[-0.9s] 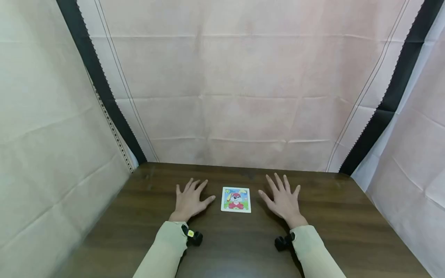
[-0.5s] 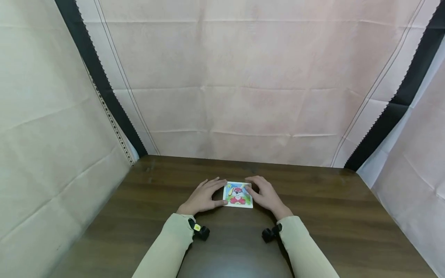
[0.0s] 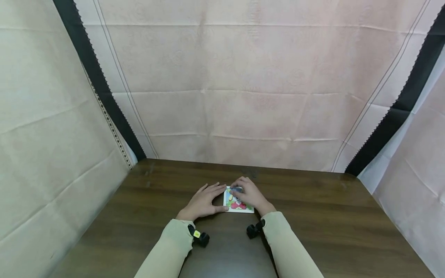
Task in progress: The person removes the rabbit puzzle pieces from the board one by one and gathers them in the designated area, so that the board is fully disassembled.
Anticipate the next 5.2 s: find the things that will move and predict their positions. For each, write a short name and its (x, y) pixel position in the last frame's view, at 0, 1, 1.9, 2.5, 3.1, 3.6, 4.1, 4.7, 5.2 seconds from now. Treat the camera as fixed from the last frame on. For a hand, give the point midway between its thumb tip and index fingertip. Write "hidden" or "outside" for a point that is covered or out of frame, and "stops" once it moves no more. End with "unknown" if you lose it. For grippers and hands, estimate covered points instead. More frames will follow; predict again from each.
light blue-green corner puzzle piece: (230, 192) (232, 192) (231, 190) (231, 190) (232, 189) (238, 187) (256, 187) (262, 189) (263, 192)
right hand: (229, 190) (228, 191) (227, 189) (227, 189) (228, 189) (235, 185) (256, 184) (261, 187) (261, 190)

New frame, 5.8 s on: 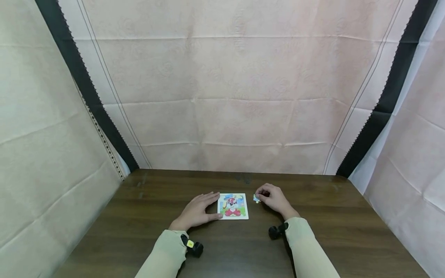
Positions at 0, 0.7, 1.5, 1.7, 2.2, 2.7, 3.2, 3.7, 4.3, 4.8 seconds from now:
blue and red edge puzzle piece: (233, 199) (233, 199) (231, 198) (231, 197) (231, 197) (231, 196) (232, 195) (233, 193) (251, 189) (270, 191)
right hand: (254, 195) (232, 195) (227, 198) (227, 198) (227, 198) (228, 196) (229, 194) (230, 193) (248, 190) (267, 191)

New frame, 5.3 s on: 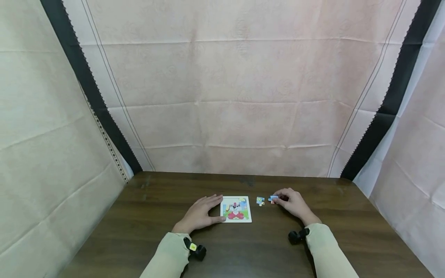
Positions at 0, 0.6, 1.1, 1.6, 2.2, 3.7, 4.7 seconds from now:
right hand: (271, 199) (270, 199) (270, 199) (270, 199) (256, 196) (238, 203) (241, 196)

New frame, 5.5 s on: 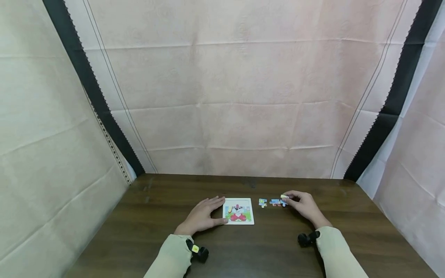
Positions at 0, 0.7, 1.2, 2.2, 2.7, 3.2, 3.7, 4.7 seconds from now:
right hand: (280, 198) (283, 200) (283, 200) (284, 194) (241, 198) (225, 209) stops

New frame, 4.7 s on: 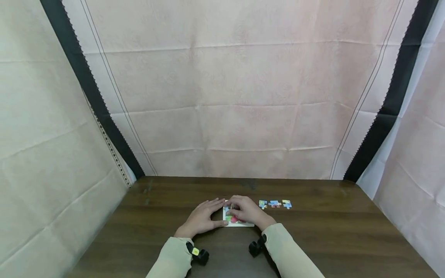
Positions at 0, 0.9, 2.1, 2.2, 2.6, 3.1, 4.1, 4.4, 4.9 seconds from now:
pale blue side puzzle piece: (229, 211) (229, 211) (229, 211) (229, 211) (229, 210) (229, 211) (232, 206) (243, 204) (271, 207)
right hand: (224, 210) (224, 211) (224, 209) (223, 210) (224, 207) (224, 211) (226, 202) (240, 201) (268, 206)

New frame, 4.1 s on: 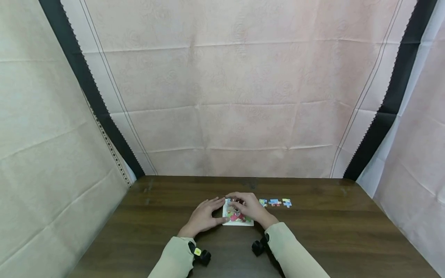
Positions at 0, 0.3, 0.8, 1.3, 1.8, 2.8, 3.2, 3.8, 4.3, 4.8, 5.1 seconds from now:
pale blue side puzzle piece: (232, 205) (244, 203) (271, 206) (277, 211) (265, 210) (262, 212) (262, 212) hidden hidden hidden hidden
right hand: (226, 201) (240, 200) (268, 205) (273, 210) (262, 209) (259, 212) (259, 211) (236, 208) stops

